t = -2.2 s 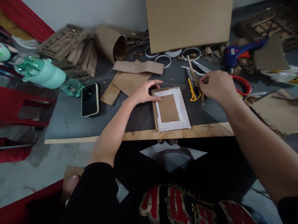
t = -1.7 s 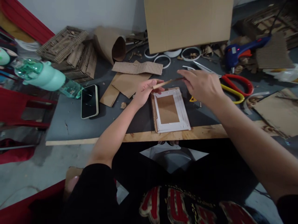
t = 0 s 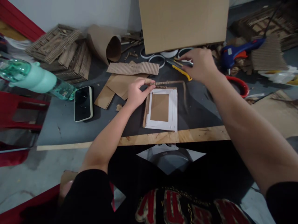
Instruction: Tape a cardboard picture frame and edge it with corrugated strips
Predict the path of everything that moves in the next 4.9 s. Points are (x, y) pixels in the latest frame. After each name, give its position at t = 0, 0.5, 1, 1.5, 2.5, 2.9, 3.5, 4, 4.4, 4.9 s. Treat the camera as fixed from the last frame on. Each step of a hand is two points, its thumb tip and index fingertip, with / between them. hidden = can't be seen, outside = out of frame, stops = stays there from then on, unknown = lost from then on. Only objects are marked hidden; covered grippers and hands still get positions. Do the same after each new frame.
cardboard picture frame with white tape: (161, 108) (161, 109) (166, 109) (167, 109) (167, 110) (167, 110) (167, 110) (168, 110) (168, 110) (172, 113)
thin corrugated cardboard strip: (175, 82) (179, 78) (174, 86) (174, 85) (172, 85) (172, 85) (174, 85) (174, 85) (174, 85) (178, 87)
left hand: (156, 85)/(154, 83) (163, 97)/(162, 82) (164, 98)/(159, 88) (162, 97)/(165, 81) (163, 97)/(165, 85) (163, 97)/(165, 86) (162, 97)/(165, 87) (162, 97)/(165, 88) (162, 97)/(166, 86) (173, 113)/(166, 87)
right hand: (180, 64)/(176, 61) (177, 81)/(172, 79) (176, 84)/(169, 83) (175, 84)/(168, 84) (172, 83)/(166, 84) (171, 85)/(165, 87) (177, 82)/(172, 85) (177, 83)/(172, 86) (180, 86)/(168, 84) (180, 91)/(181, 95)

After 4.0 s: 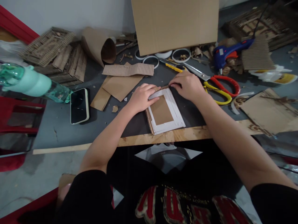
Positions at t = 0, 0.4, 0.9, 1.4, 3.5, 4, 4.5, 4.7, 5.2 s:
cardboard picture frame with white tape: (163, 110) (163, 110) (166, 113) (162, 120) (162, 121) (159, 124) (169, 115) (170, 106) (169, 108)
thin corrugated cardboard strip: (169, 86) (169, 86) (172, 87) (170, 81) (179, 69) (183, 71) (183, 64) stops
large scissors with red and yellow handles: (211, 82) (211, 82) (211, 82) (211, 82) hidden (185, 110) (191, 102) (202, 91) (203, 89)
left hand: (157, 97)/(160, 88) (157, 97)/(160, 87) (168, 113)/(160, 88) (155, 113)/(151, 101) (163, 92)/(159, 100) (164, 96)/(160, 102) (161, 95)/(159, 88) (156, 93)/(157, 81) (150, 94)/(154, 91)
right hand: (171, 84)/(167, 87) (174, 86)/(162, 85) (174, 91)/(175, 95) (188, 70)/(189, 77) unknown

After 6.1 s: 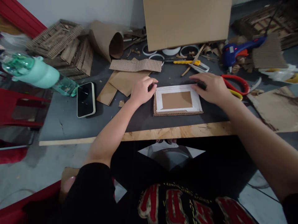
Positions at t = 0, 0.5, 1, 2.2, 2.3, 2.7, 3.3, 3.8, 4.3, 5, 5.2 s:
cardboard picture frame with white tape: (177, 100) (170, 103) (170, 103) (170, 102) (170, 102) (170, 102) (168, 113) (166, 111) (177, 76) (159, 82) (161, 85)
left hand: (154, 86)/(157, 84) (162, 96)/(161, 93) (163, 95)/(162, 90) (163, 94)/(164, 91) (163, 94)/(163, 92) (162, 88)/(161, 86) (149, 76)/(149, 76) (149, 74)/(148, 76) (144, 70)/(144, 70) (155, 80)/(150, 77) (159, 83)/(152, 75)
right hand: (190, 87)/(184, 81) (187, 80)/(180, 76) (190, 87)/(188, 81) (187, 86)/(188, 82) (187, 86)/(189, 81) (188, 87)/(184, 83) (174, 103)/(172, 94) (168, 134)/(155, 92) (171, 99)/(192, 49) (174, 85)/(175, 84) (178, 78)/(182, 69)

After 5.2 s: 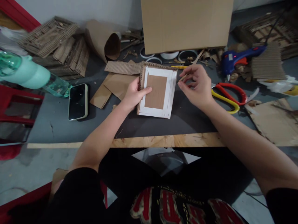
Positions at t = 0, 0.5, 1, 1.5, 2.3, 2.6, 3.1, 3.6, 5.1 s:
cardboard picture frame with white tape: (156, 91) (161, 92) (161, 95) (151, 86) (152, 87) (151, 85) (148, 79) (146, 80) (147, 82)
yellow utility knife: (180, 67) (180, 67) (180, 67) (180, 67) (196, 50) (206, 44) (179, 94) (181, 102) (184, 106)
left hand: (154, 89)/(148, 80) (157, 90)/(151, 79) (156, 90)/(154, 82) (143, 82)/(140, 79) (149, 83)/(143, 78) (147, 81)/(142, 78) (139, 75)/(138, 75) (139, 76)/(138, 75) (141, 78)/(139, 75)
right hand: (174, 85)/(179, 75) (183, 77)/(183, 72) (178, 84)/(181, 73) (182, 79)/(183, 68) (191, 54)/(191, 44) (204, 49)/(206, 48) (169, 86)/(172, 90) (164, 91)/(171, 97) (163, 94)/(168, 101)

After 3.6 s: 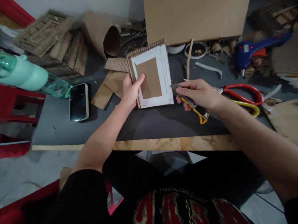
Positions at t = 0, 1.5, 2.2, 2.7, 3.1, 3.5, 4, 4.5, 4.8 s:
right hand: (170, 90)/(178, 96) (169, 93)/(174, 101) (174, 95)/(176, 100) (175, 95)/(177, 98) (175, 95)/(177, 97) (177, 95)/(178, 97) (177, 97)/(177, 99) (178, 90)/(177, 95) (174, 88)/(175, 93)

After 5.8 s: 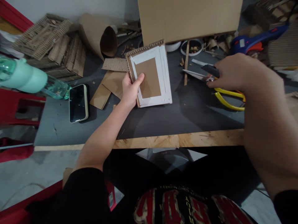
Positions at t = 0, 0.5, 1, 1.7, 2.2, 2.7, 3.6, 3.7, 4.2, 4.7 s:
cardboard picture frame with white tape: (149, 77) (149, 77) (147, 75) (152, 82) (152, 86) (150, 90) stops
yellow utility knife: (212, 71) (213, 67) (185, 97) (213, 74) (194, 60) (195, 72) (196, 72) (195, 72) (195, 71) (194, 74)
large scissors with red and yellow handles: (217, 83) (215, 78) (234, 78) stops
left hand: (142, 74)/(140, 70) (142, 75)/(140, 71) (137, 72)/(137, 71) (146, 75)/(144, 74) (148, 79)/(145, 74) (149, 83)/(146, 77) stops
right hand: (208, 84)/(217, 75) (204, 77)/(214, 73) (175, 95)/(170, 93) (189, 74)/(195, 80) (188, 65)/(187, 68) (188, 72)/(189, 71) (187, 71)/(186, 74) stops

